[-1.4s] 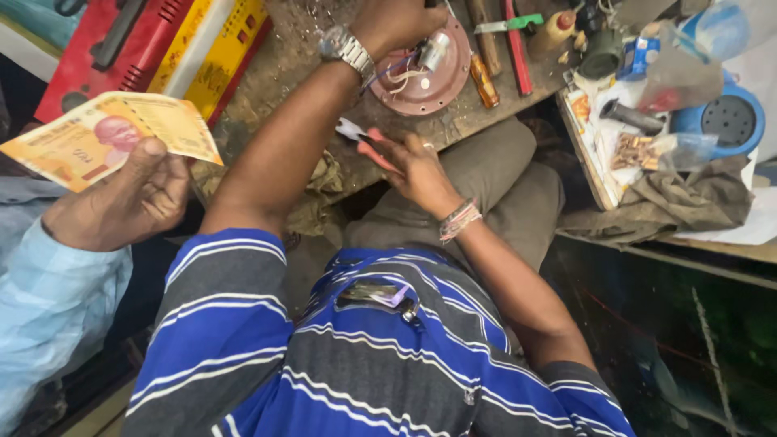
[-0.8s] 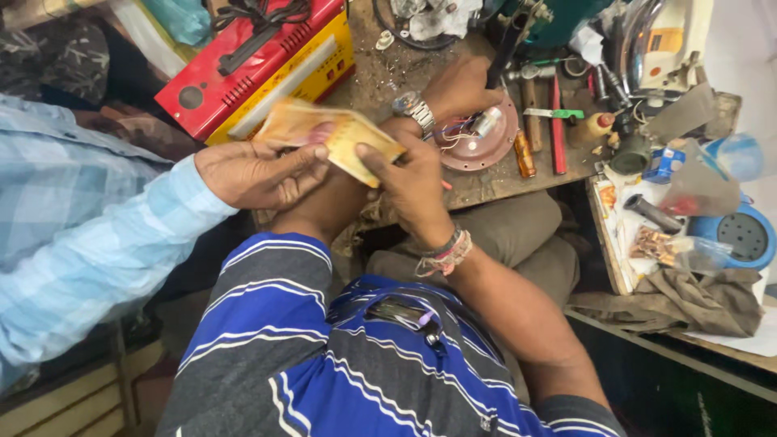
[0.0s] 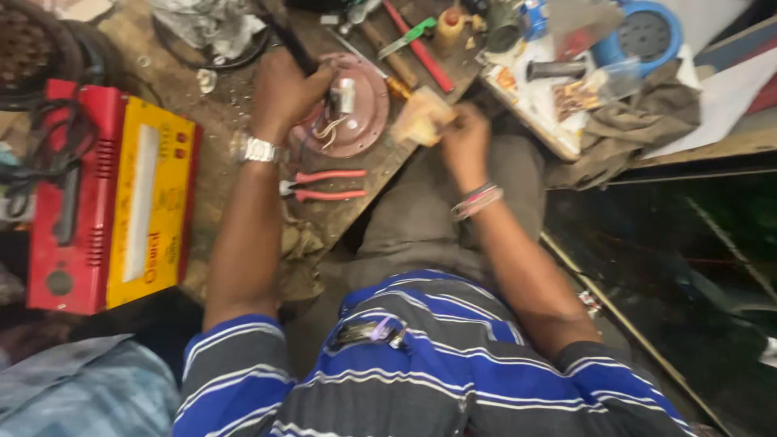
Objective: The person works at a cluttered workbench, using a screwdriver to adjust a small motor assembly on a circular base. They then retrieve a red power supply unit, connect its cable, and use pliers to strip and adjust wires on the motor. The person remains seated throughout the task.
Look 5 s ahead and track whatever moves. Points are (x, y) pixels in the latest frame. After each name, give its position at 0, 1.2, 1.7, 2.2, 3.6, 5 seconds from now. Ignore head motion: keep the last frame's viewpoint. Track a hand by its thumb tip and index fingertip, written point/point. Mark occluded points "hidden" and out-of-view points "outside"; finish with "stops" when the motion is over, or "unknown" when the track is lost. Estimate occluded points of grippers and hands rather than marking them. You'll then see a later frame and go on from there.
red-handled pliers: (318, 186) (294, 205) (324, 216) (393, 115) (372, 116) (371, 119)
orange-yellow banknote: (422, 119) (400, 85) stops
motor assembly with round pink base and black rod: (344, 107) (323, 130) (321, 125) (328, 125) stops
left hand: (329, 72)/(309, 84) (329, 89)/(317, 90) (322, 84)/(310, 89) (334, 75)/(309, 82) (325, 71)/(309, 85) (325, 77)/(311, 88)
right hand: (429, 124)/(433, 123) (332, 224)/(324, 195) (350, 233)/(352, 223) (428, 142)/(414, 113) (401, 138)/(384, 115) (404, 140)/(382, 116)

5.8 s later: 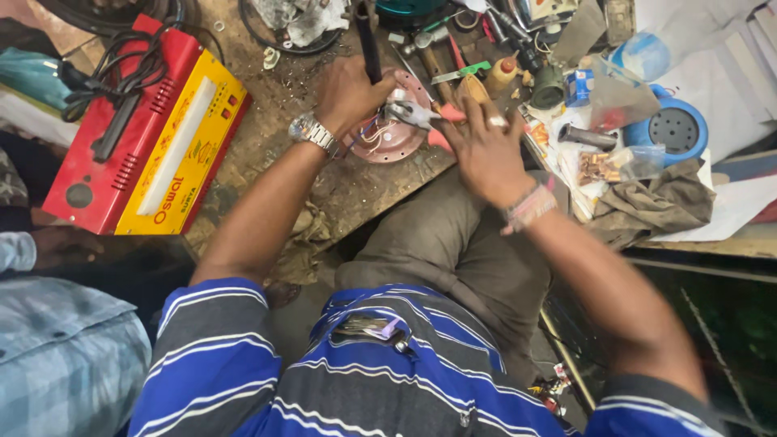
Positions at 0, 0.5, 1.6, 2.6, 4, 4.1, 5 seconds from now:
red-handled pliers: (437, 121) (401, 215) (432, 205) (434, 199) (449, 175) (426, 149) (424, 122)
motor assembly with round pink base and black rod: (387, 117) (365, 125) (381, 124) (388, 119) (393, 122) (374, 117) (378, 120)
left hand: (396, 76)/(380, 80) (383, 50)/(364, 55) (382, 93)/(367, 76) (388, 84)/(390, 67) (390, 98)/(388, 83) (388, 92)/(383, 81) (379, 94)/(366, 93)
right hand: (459, 153)/(442, 123) (427, 255)/(410, 217) (436, 246)/(426, 220) (437, 241)/(427, 213) (454, 216)/(449, 181) (460, 194)/(449, 160) (448, 146)/(439, 120)

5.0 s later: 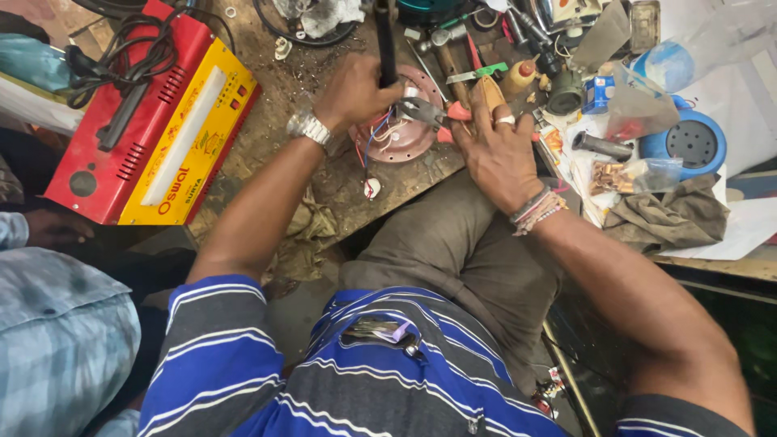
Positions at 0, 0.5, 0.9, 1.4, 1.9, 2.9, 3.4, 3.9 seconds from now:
red-handled pliers: (444, 119) (441, 115) (437, 112) (434, 125) (461, 202) (457, 207) (435, 199) (401, 173)
motor assembly with round pink base and black rod: (396, 114) (393, 114) (393, 111) (389, 118) (397, 112) (347, 127) (384, 105) (385, 99)
left hand: (400, 87)/(387, 85) (397, 86)/(384, 83) (395, 86)/(383, 87) (386, 98)/(377, 95) (395, 43)/(380, 63) (334, 27)/(320, 40) (402, 31)/(383, 41) (303, 90)/(299, 56)
right hand: (467, 145)/(460, 118) (460, 140)/(451, 109) (453, 140)/(446, 112) (462, 158)/(441, 121) (456, 237)/(451, 194) (455, 246)/(447, 201) (447, 233)/(436, 209) (424, 206)/(418, 178)

